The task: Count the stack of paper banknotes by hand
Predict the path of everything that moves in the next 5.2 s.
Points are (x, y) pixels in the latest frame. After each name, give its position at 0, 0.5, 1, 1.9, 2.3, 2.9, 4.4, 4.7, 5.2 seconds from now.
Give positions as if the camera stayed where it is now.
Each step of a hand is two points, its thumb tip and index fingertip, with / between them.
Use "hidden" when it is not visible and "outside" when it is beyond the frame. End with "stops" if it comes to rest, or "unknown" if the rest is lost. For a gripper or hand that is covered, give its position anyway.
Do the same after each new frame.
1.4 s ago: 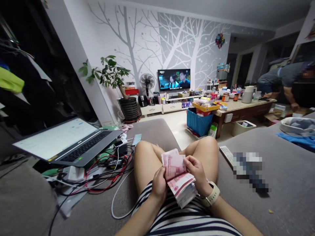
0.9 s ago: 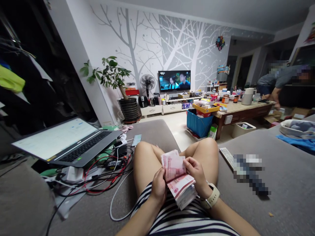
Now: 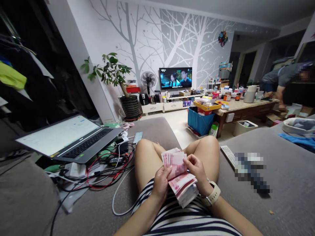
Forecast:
left hand: (173, 166)/(175, 163) (167, 164)/(172, 163) (169, 165)/(174, 164) (169, 165)/(173, 164) (168, 164)/(172, 165) (172, 165)/(175, 162) (172, 164)/(174, 162) (174, 166)/(175, 163) (167, 164)/(171, 164)

